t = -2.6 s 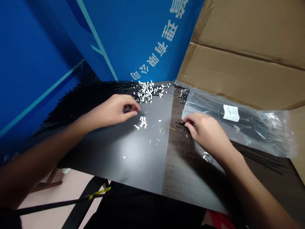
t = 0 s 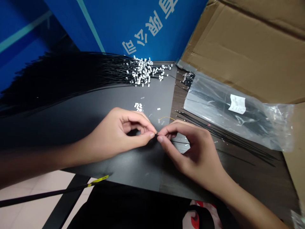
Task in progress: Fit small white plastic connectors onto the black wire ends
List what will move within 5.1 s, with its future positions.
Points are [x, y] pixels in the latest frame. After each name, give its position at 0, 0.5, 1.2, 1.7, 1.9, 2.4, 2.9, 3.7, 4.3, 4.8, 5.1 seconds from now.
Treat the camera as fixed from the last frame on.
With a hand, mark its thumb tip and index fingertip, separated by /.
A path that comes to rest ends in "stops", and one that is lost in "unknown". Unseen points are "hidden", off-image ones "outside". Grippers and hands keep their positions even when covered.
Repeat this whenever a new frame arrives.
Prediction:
thin black wire: [189, 144] [187, 144] [185, 142] [186, 141] [188, 142] [188, 145] [188, 143] [188, 142] [187, 142] [189, 151] [186, 149]
small white plastic connector: hidden hidden hidden hidden hidden hidden hidden hidden [132, 116] [151, 134] [150, 130]
left hand: [153, 136]/[155, 139] [155, 137]/[162, 136] [156, 140]/[159, 140] [156, 139]/[156, 137] [155, 137]/[154, 138] [156, 139]/[154, 140] [128, 114]/[128, 110] unknown
right hand: [161, 138]/[159, 143] [159, 137]/[159, 144] [160, 139]/[158, 141] [162, 137]/[158, 139] [163, 137]/[158, 139] [162, 139]/[158, 139] [167, 130]/[167, 136] [167, 131]/[165, 135] [167, 131]/[165, 135] [159, 139]/[159, 144] [157, 140]/[157, 143]

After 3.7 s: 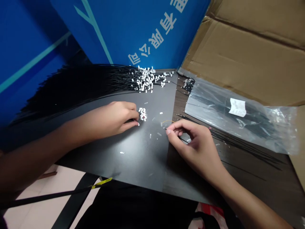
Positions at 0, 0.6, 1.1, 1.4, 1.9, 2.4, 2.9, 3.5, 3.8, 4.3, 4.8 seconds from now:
thin black wire: [189, 143] [189, 143] [190, 151] [187, 149] [187, 149] [184, 148] [184, 148] stops
small white plastic connector: hidden [138, 120] [155, 135] [154, 132] [153, 131] [151, 130] [156, 131] [158, 135] [158, 137] [159, 138] [160, 139]
right hand: [170, 133]/[168, 137] [170, 133]/[167, 137] [163, 140]/[163, 145] [160, 141]/[161, 144] [162, 140]/[163, 145] [162, 141]/[162, 145] [162, 141]/[162, 146] [162, 142]/[162, 146] [163, 144]/[162, 148] stops

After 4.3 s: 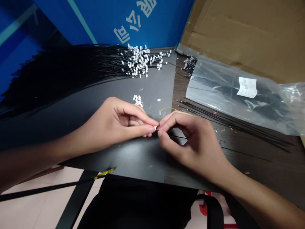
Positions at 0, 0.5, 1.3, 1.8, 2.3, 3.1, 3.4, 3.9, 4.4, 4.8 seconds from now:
thin black wire: [186, 139] [185, 139] [199, 144] [168, 143] [33, 73] hidden hidden hidden hidden hidden
thin black wire: hidden hidden hidden hidden hidden [208, 105] [202, 116] [194, 129] [195, 136] [192, 136]
small white plastic connector: [155, 128] [156, 129] [156, 125] [100, 52] outside hidden hidden hidden hidden hidden
small white plastic connector: hidden hidden hidden hidden hidden [133, 114] [135, 112] [139, 124] [151, 126] [150, 125]
left hand: [155, 132]/[160, 129] [153, 132]/[158, 131] [154, 129]/[163, 128] [108, 50]/[106, 71] outside/[78, 4] [132, 113]/[135, 119] [132, 113]/[134, 121] [138, 123]/[139, 129] [155, 130]/[157, 127] [155, 130]/[155, 127]
right hand: [161, 135]/[160, 140] [160, 135]/[158, 140] [158, 130]/[157, 136] [190, 105]/[187, 104] [194, 101]/[189, 106] [204, 95]/[197, 104] [189, 108]/[178, 108] [166, 123]/[164, 126] [156, 134]/[159, 138] [156, 134]/[155, 136]

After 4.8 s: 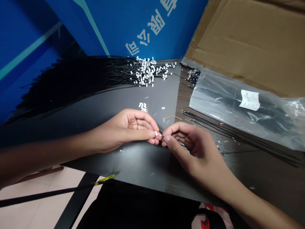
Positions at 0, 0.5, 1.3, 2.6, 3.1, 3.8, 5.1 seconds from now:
thin black wire: [195, 146] [197, 147] [190, 147] [189, 148] [186, 151] [183, 147] [171, 132]
small white plastic connector: [156, 133] [156, 130] [158, 133] [159, 139] [160, 136] [160, 131] [113, 65]
left hand: [160, 138]/[161, 135] [160, 135]/[161, 132] [160, 137]/[163, 134] [161, 144]/[165, 139] [162, 142]/[164, 139] [160, 137]/[164, 132] [128, 74]/[111, 72]
right hand: [161, 142]/[160, 144] [160, 138]/[163, 146] [162, 141]/[163, 143] [163, 144]/[161, 147] [161, 147]/[161, 148] [159, 137]/[159, 140] [200, 118]/[198, 124]

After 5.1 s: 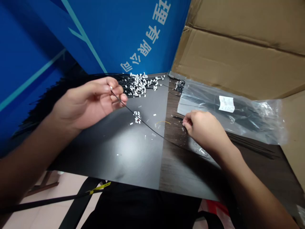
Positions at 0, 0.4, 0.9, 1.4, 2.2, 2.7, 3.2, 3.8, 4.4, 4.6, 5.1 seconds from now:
thin black wire: [158, 134] [66, 96] hidden hidden hidden hidden hidden hidden hidden hidden hidden
thin black wire: hidden hidden [192, 121] [193, 125] [182, 138] [181, 143] [182, 144] stops
small white plastic connector: [111, 88] [100, 55] hidden hidden hidden hidden hidden hidden hidden hidden hidden
small white plastic connector: [155, 115] [155, 115] [155, 115] [155, 120] [154, 132] [154, 133] [155, 135] stops
left hand: [122, 93]/[110, 92] [92, 52]/[103, 61] [145, 101]/[147, 101] [155, 115]/[159, 119] [160, 137]/[158, 132] [158, 139]/[158, 132] [156, 141]/[158, 135] [157, 142]/[159, 135] [158, 139]/[158, 135] [157, 138]/[158, 135] [158, 137]/[157, 135]
right hand: [188, 122]/[186, 127] [191, 119]/[187, 122] [187, 114]/[183, 116] [177, 118]/[173, 121] [154, 137]/[156, 139] [160, 139]/[158, 144] [161, 141]/[159, 146] [159, 142]/[162, 149] stops

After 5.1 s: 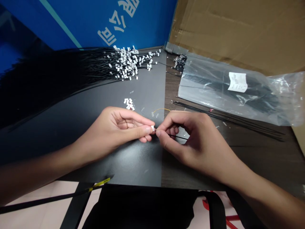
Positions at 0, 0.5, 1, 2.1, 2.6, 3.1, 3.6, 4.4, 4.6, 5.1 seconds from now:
thin black wire: [188, 139] [185, 140] [185, 140] [182, 141] [183, 140] [184, 141] [182, 140] [166, 135] [86, 122] [49, 73]
small white plastic connector: [152, 128] [154, 131] [153, 132] [154, 130] [153, 129] [154, 129] [154, 128] [89, 62] [56, 16] [104, 24]
left hand: [156, 129]/[155, 127] [155, 138]/[158, 131] [153, 138]/[157, 132] [155, 135]/[156, 132] [155, 136]/[156, 130] [154, 138]/[156, 131] [154, 133]/[156, 130] [111, 73]/[98, 74] [81, 41]/[74, 35] [97, 23]/[104, 32]
right hand: [160, 136]/[161, 145] [158, 139]/[158, 145] [159, 140]/[157, 146] [155, 134]/[159, 142] [156, 140]/[162, 141] [158, 138]/[162, 143] [156, 132]/[157, 140] [183, 105]/[179, 109] [184, 102]/[181, 107] [181, 101]/[175, 102]

